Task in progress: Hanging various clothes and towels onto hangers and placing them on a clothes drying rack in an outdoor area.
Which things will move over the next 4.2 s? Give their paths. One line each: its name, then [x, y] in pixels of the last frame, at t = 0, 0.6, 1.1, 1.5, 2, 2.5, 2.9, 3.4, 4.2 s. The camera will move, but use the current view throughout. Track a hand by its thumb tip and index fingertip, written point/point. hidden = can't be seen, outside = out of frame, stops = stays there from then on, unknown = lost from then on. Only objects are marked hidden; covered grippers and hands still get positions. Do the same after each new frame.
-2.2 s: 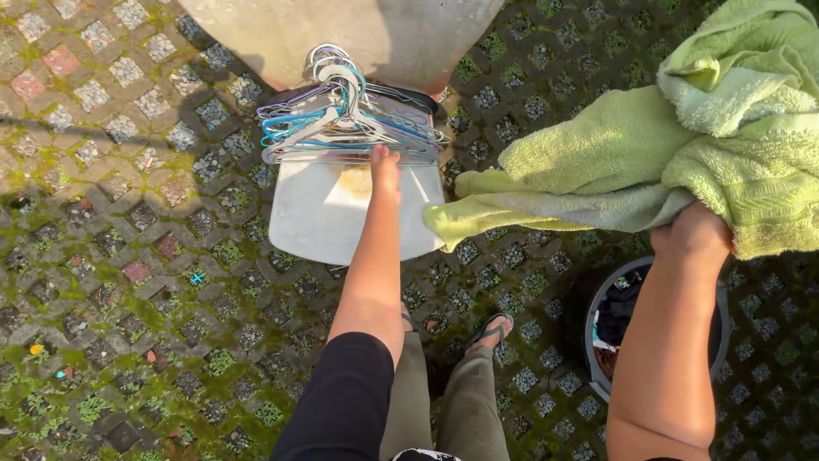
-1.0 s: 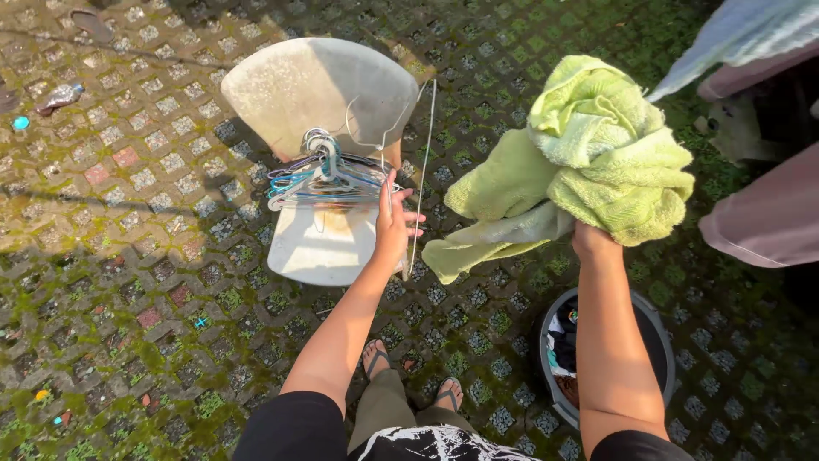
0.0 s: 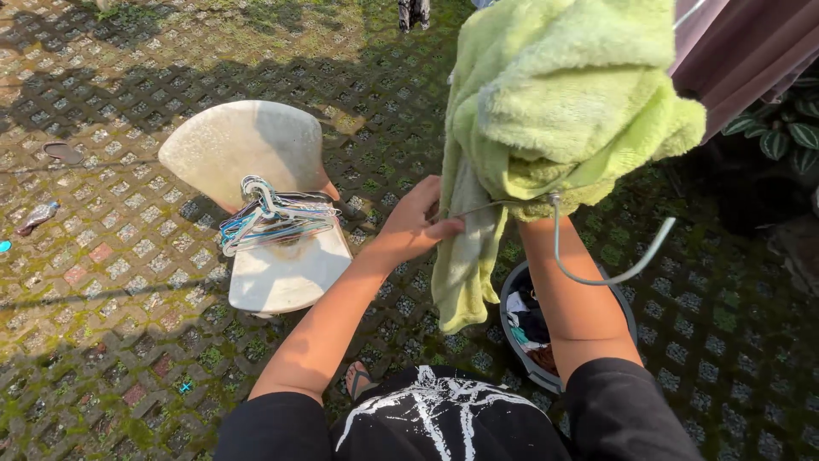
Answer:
light green towel: [550, 115] [488, 129] [420, 238] [435, 227] [459, 206] [474, 215] [471, 219] [465, 239] [455, 211]
thin wire hanger: [563, 192] [593, 146] [463, 89] [466, 128] [473, 118] [493, 134] [520, 115] [502, 153] [469, 108]
left hand: [465, 229]/[460, 185] [468, 203]/[455, 201] [406, 173]/[397, 189] [389, 191]/[380, 204] [403, 192]/[397, 194] [395, 148]/[379, 138] [409, 127]/[400, 130] [407, 173]/[394, 137] [409, 178]/[404, 196]
right hand: [468, 153]/[471, 118] [448, 144]/[455, 111] [469, 164]/[476, 163] [524, 125]/[530, 134] [437, 139]/[438, 111] [500, 109]/[489, 133] [561, 95]/[554, 107] [515, 118]/[508, 124] [527, 128]/[525, 131]

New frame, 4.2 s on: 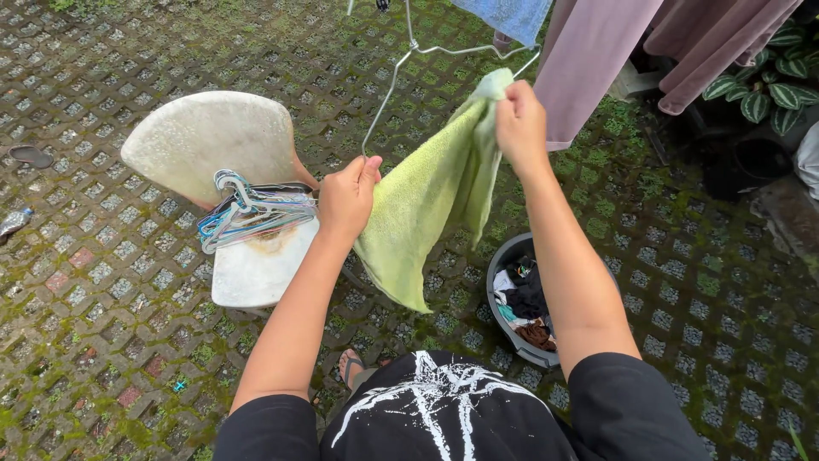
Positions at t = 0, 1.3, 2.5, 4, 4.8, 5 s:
light green towel: [429, 192] [415, 204] [408, 231] [393, 95] outside outside
thin wire hanger: [435, 83] [421, 101] [414, 100] outside hidden hidden
left hand: [377, 160]/[374, 179] [354, 164]/[353, 178] [368, 191]/[363, 189] outside outside outside
right hand: [499, 101]/[497, 105] [505, 110]/[510, 108] [484, 113]/[489, 115] outside unknown

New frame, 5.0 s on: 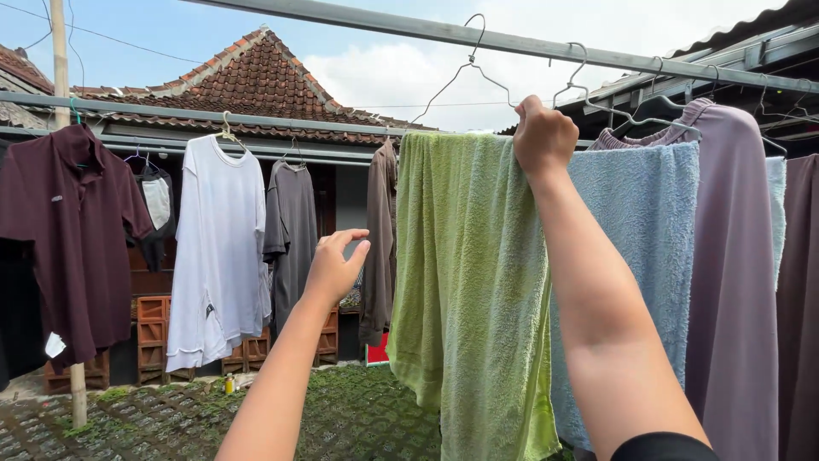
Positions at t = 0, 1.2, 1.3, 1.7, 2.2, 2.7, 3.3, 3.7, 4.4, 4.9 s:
light green towel: [471, 288] outside stops
left hand: [366, 246]/[365, 235] [611, 318]/[609, 287] [664, 360]/[658, 320] outside outside outside outside outside outside outside
right hand: [521, 107]/[524, 111] [694, 295]/[701, 281] [745, 366]/[749, 353] outside outside outside outside outside outside outside

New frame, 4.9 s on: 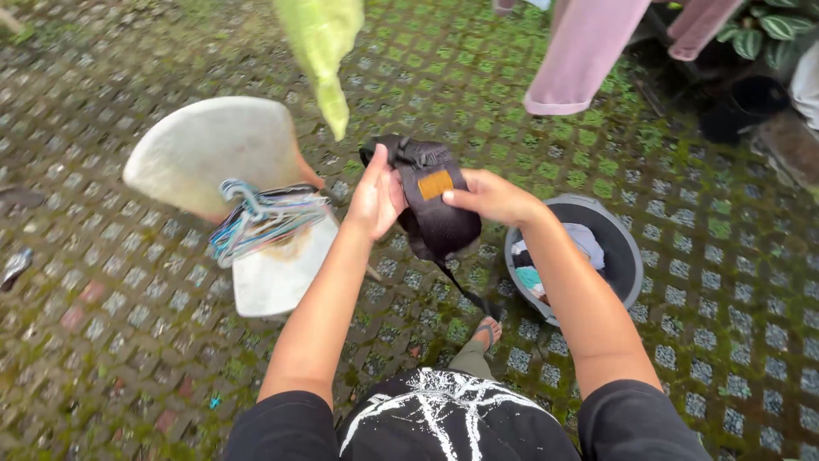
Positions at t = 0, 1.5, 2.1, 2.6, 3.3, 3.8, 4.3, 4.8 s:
black mesh sling with buckle: [433, 199] [81, 278] [109, 269] [129, 291] [117, 265] [98, 265] [78, 275] [77, 280]
white plastic hanger: [260, 215] [260, 215] [267, 204] [262, 204] [254, 201] [237, 183] [238, 169] [235, 159]
left hand: [387, 149]/[425, 155] [30, 335]/[42, 296] [64, 318]/[73, 287] [72, 388]/[82, 352] [75, 312]/[85, 282] [55, 313]/[64, 282] [33, 321]/[44, 287] [32, 325]/[45, 291]
right hand: [444, 199]/[428, 190] [299, 209]/[299, 206] [298, 212]/[297, 206] [291, 215]/[290, 204] [280, 203]/[277, 200] [269, 179]/[267, 175] [269, 166]/[273, 164] [266, 161]/[267, 158]

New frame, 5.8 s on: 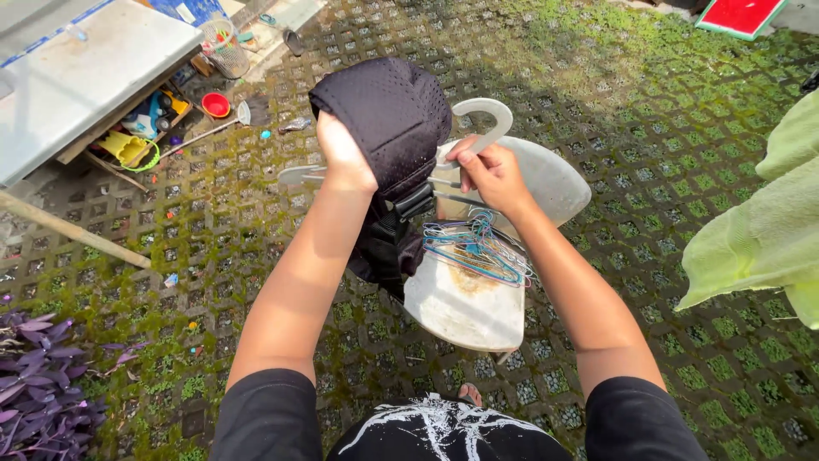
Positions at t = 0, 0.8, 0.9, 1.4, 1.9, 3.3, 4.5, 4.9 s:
black mesh sling with buckle: [384, 154] [411, 141] [406, 133] [413, 184] [450, 172] [507, 191] outside outside
white plastic hanger: [429, 166] [500, 70] [479, 44] [394, 110] [411, 102] [495, 51] hidden hidden
left hand: [333, 88]/[371, 70] [363, 67]/[361, 87] [331, 36]/[335, 63] [280, 117]/[277, 131] [306, 120]/[306, 124] [330, 82]/[319, 73] outside outside
right hand: [463, 153]/[452, 160] [458, 209]/[471, 178] [438, 255]/[445, 230] [566, 119]/[532, 110] [551, 28]/[544, 9] [611, 86]/[617, 83] unknown

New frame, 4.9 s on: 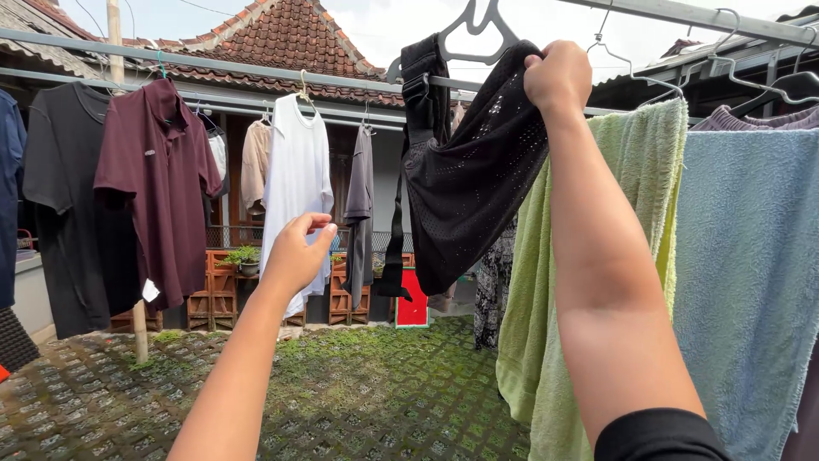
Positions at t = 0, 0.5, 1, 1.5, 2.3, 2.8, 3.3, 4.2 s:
black mesh sling with buckle: [463, 179] [471, 190] [482, 196] [498, 193] hidden hidden hidden hidden
white plastic hanger: [480, 51] [467, 64] [456, 70] [462, 103] hidden hidden hidden hidden
left hand: [333, 227]/[328, 219] [336, 219]/[332, 210] [369, 219]/[364, 207] [446, 230]/[436, 203] outside outside outside outside
right hand: [530, 60]/[543, 62] [528, 72]/[540, 78] [556, 51]/[584, 38] [636, 70]/[653, 109] outside outside outside outside

